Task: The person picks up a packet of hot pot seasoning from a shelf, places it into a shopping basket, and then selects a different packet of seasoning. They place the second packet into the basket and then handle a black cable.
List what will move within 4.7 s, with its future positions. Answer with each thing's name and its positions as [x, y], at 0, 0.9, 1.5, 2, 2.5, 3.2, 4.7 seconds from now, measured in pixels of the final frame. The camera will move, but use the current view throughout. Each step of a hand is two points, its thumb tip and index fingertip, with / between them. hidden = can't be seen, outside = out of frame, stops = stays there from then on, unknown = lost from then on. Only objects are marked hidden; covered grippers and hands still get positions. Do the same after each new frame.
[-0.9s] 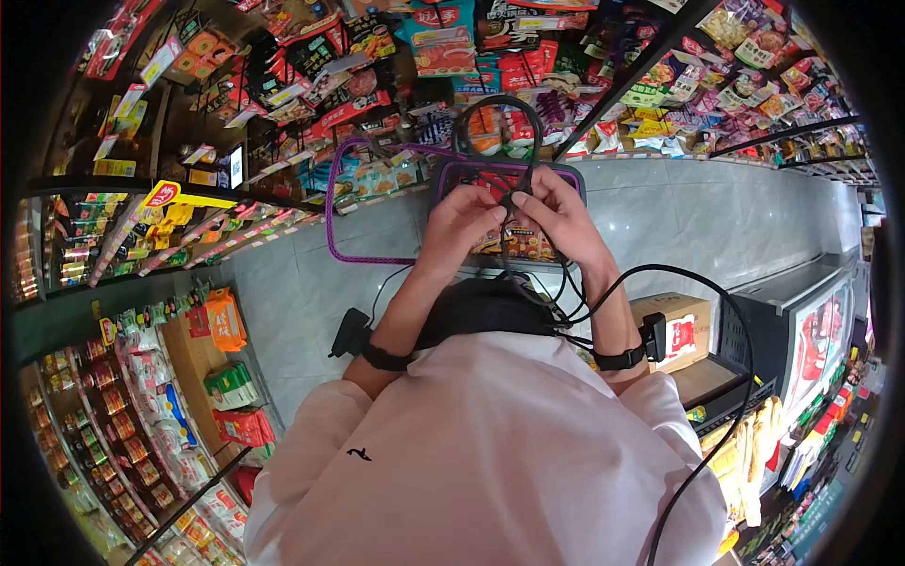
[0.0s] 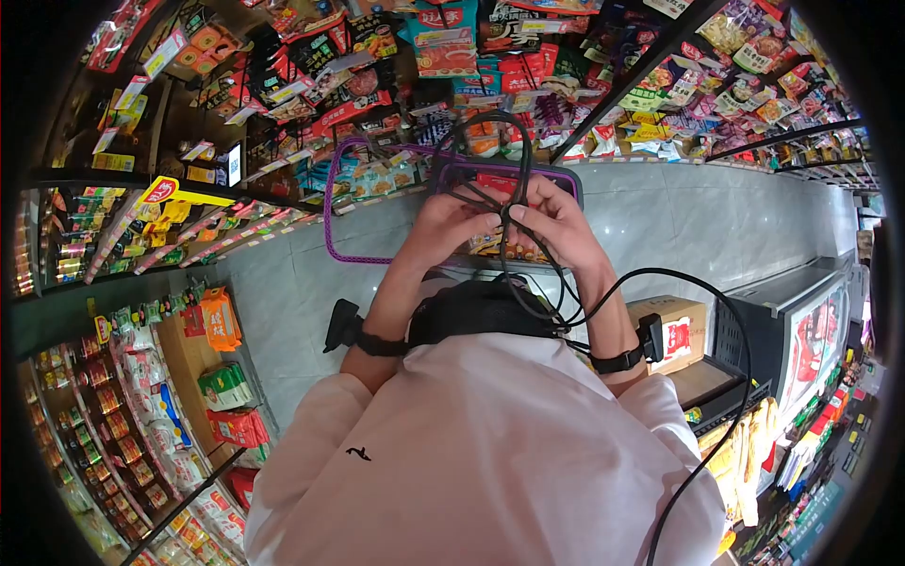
right hand: [516, 211]/[519, 206] [513, 204]/[501, 197] [514, 205]/[506, 196] [526, 200]/[519, 200] [533, 197]/[519, 188] [522, 204]/[510, 200] [522, 202]/[514, 190]

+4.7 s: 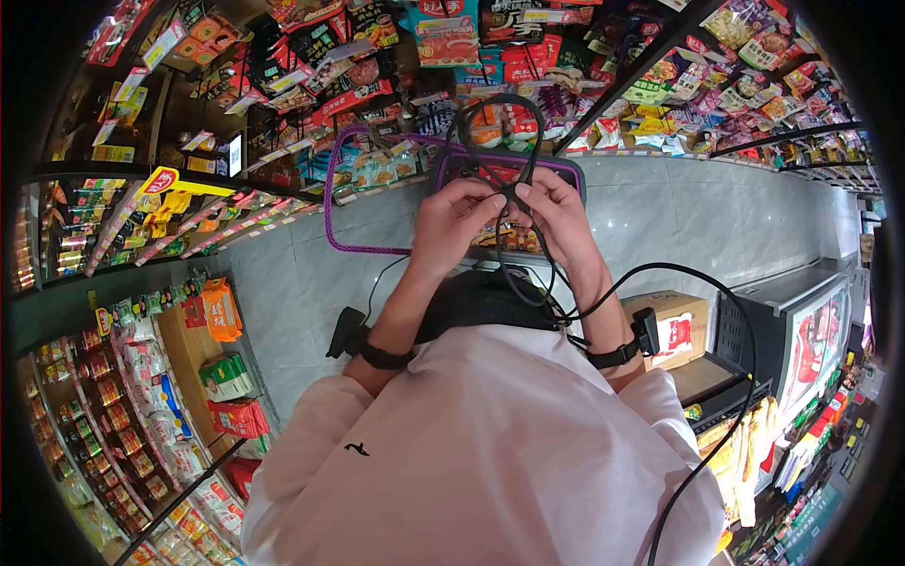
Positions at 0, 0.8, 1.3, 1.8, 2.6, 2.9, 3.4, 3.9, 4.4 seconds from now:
left hand: [498, 200]/[497, 197] [482, 200]/[477, 200] [491, 203]/[485, 201] [493, 197]/[490, 196] [498, 201]/[496, 198] [499, 199]/[502, 196] stops
right hand: [521, 189]/[514, 177] [507, 192]/[516, 172] [514, 191]/[516, 175] [508, 203]/[513, 178] [511, 212]/[510, 188] [522, 205]/[522, 187] [528, 195]/[525, 177] [539, 194]/[526, 184] [523, 205]/[526, 177]

